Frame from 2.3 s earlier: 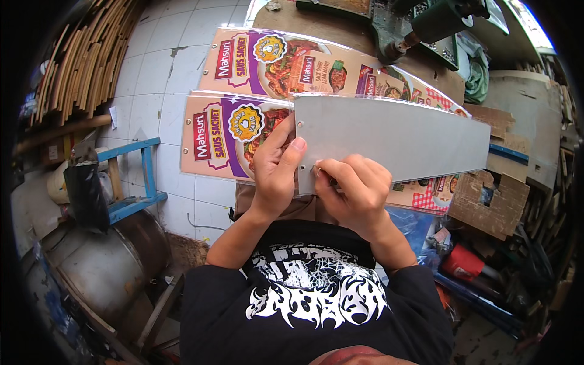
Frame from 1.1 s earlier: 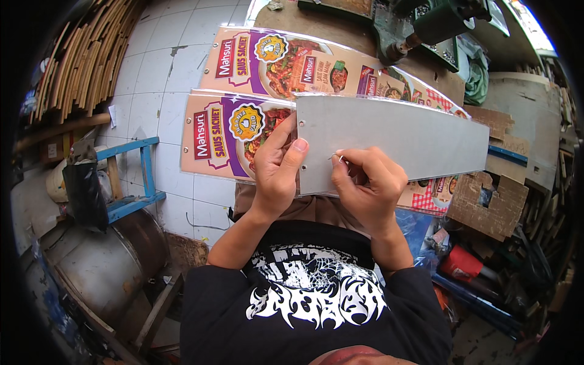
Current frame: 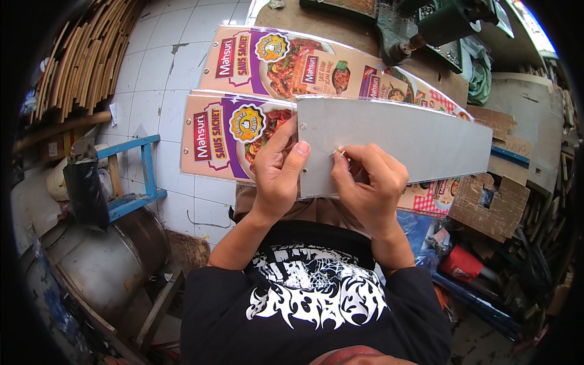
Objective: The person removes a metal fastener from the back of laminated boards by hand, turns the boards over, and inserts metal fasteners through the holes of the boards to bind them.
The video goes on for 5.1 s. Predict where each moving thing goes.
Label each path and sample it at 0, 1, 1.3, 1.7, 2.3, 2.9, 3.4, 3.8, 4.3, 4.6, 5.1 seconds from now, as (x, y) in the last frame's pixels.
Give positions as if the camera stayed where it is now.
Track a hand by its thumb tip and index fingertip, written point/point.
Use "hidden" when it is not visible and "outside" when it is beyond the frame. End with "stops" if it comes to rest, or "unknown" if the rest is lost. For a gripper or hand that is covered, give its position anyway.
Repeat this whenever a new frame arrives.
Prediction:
laminated Mahsuri board with grey back: hidden (393, 144) (393, 144) (398, 141) (397, 142) (405, 149) (412, 150) (396, 181) (393, 205) (388, 138) (376, 99)
small metal fastener: (338, 151) (372, 166) (380, 171) (404, 176) (398, 184) (391, 192) hidden hidden hidden hidden hidden
right hand: (341, 156)/(346, 156) (375, 169)/(378, 170) (381, 173)/(384, 173) (398, 173)/(403, 171) (353, 189)/(360, 187) (387, 188)/(385, 184) (432, 194)/(425, 188) (466, 201)/(463, 194) (481, 200)/(482, 188) (486, 194)/(484, 189) (472, 169)/(464, 170)

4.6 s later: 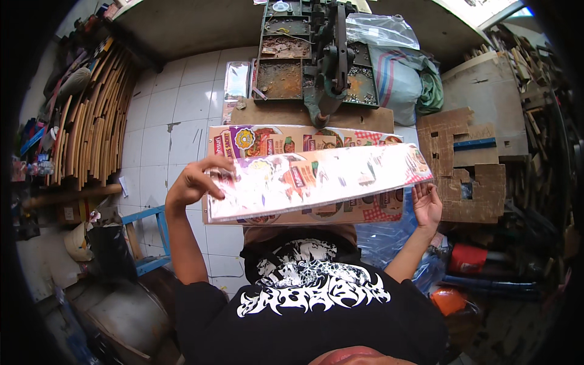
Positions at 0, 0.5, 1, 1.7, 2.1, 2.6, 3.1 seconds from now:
laminated Mahsuri board with grey back: (324, 178) (318, 152) (314, 150) (309, 150) stops
left hand: (215, 195)/(222, 197) (221, 165)/(218, 151) (218, 166)/(215, 145) (215, 163)/(206, 159) (216, 166)/(206, 160) (215, 164)/(198, 156) (250, 158)/(242, 148)
right hand: (437, 188)/(433, 185) (422, 173)/(416, 176) (418, 170)/(414, 173) (410, 171)/(404, 173) (414, 165)/(409, 166) (344, 134)/(345, 138) (365, 125)/(328, 121)

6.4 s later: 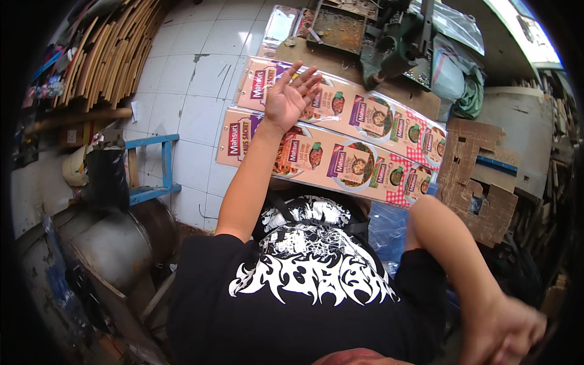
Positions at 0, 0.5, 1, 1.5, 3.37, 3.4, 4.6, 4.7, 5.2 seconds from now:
left hand: (287, 71)/(302, 63) (307, 142)/(324, 134) (331, 92)/(339, 72) (231, 143)/(217, 128) (228, 126)/(221, 116) (229, 124)/(219, 113) (248, 100)/(241, 91) (249, 100)/(242, 90) (242, 116)/(235, 105)
right hand: outside/(496, 345) (355, 152)/(354, 164) (338, 131)/(342, 133) (416, 188)/(433, 191) (422, 185)/(430, 187) (422, 184)/(432, 186) (431, 163)/(438, 162) (430, 164)/(437, 162) (355, 82)/(355, 77)

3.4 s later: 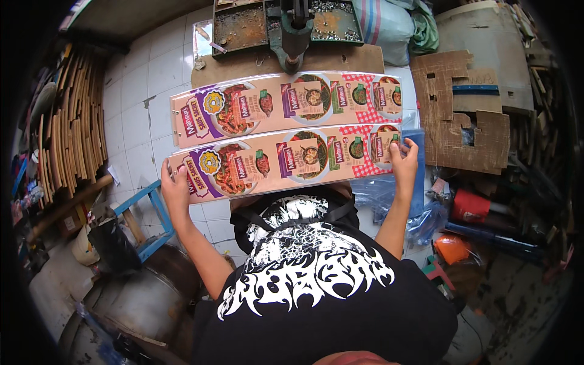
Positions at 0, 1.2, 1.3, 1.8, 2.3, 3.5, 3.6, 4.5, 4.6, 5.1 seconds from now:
laminated Mahsuri board with grey back: (282, 158) (283, 160) (283, 160) (283, 160) (283, 160) (283, 160) (282, 161) (293, 168) (293, 166) (311, 142)
left hand: (181, 166)/(171, 159) (186, 139)/(178, 132) (187, 138)/(179, 131) (187, 156)/(177, 149) (189, 156)/(180, 148) (185, 176)/(171, 172) (183, 177)/(171, 173) (177, 185)/(178, 171) (178, 185)/(178, 171) (200, 171)/(201, 158)
right hand: (394, 142)/(406, 140) (395, 118)/(404, 113) (395, 118)/(403, 113) (270, 76)/(269, 71) (256, 80)/(255, 70) (393, 135)/(388, 133) (403, 139)/(400, 138) (402, 141)/(401, 132) (399, 141)/(396, 135) (342, 145)/(343, 153)

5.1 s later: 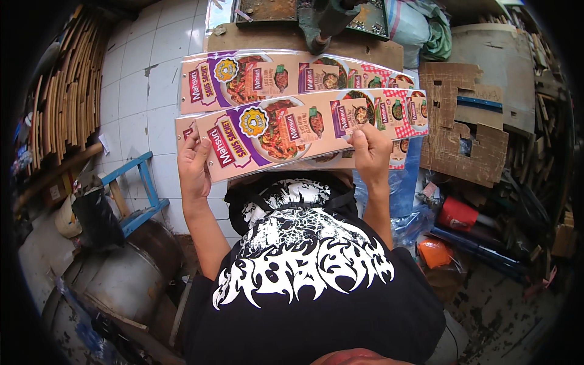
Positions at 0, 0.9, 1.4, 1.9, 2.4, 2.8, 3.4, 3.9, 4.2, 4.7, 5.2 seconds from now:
laminated Mahsuri board with grey back: (327, 123) (306, 129) (303, 130) (304, 133) (305, 131) (305, 131) (306, 130) (308, 130) (311, 131) (310, 122) (310, 121)
small metal fastener: hidden (235, 149) (230, 154) (231, 155) (235, 153) (242, 149) (230, 154) (228, 151) (243, 144) (239, 131) (241, 127)
left hand: (204, 138)/(206, 125) (218, 162)/(216, 136) (220, 169)/(212, 137) (220, 171)/(212, 139) (221, 173)/(218, 143) (219, 170)/(216, 143) (218, 169)/(212, 139) (220, 168)/(211, 137) (221, 166)/(221, 142) (206, 150)/(210, 148) (194, 144)/(194, 145)
right hand: (358, 131)/(357, 140) (237, 159)/(248, 158) (233, 163)/(245, 164) (235, 168)/(248, 167) (239, 164)/(251, 166) (241, 161)/(253, 164) (232, 164)/(248, 167) (237, 163)/(250, 166) (241, 156)/(254, 159) (236, 139)/(246, 142) (242, 123)/(246, 136)

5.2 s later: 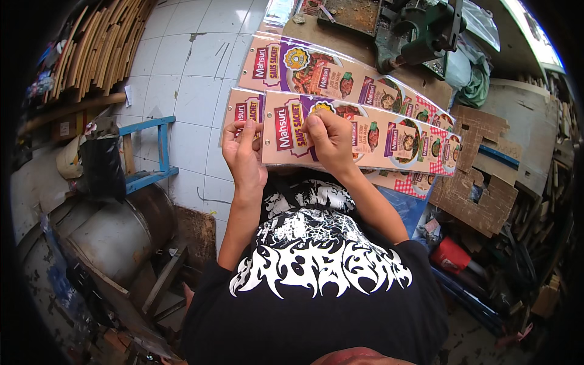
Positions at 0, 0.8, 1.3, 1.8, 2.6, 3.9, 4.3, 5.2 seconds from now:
laminated Mahsuri board with grey back: (368, 135) (374, 136) (376, 141) (377, 142) (377, 143) (381, 145) (377, 149) (377, 143)
small metal fastener: (310, 121) (316, 116) (300, 131) (296, 131) (303, 131) (310, 136) hidden hidden
left hand: (246, 122)/(244, 123) (270, 131)/(272, 108) (282, 147)/(281, 115) (285, 148)/(283, 116) (288, 150)/(289, 118) (294, 150)/(293, 121) (275, 133)/(278, 133) (275, 138)/(284, 118)
right hand: (309, 117)/(305, 131) (314, 121)/(314, 133) (300, 142)/(314, 148) (296, 144)/(311, 151) (304, 141)/(314, 151) (310, 143)/(318, 154) (301, 150)/(310, 161) (312, 145)/(317, 152)

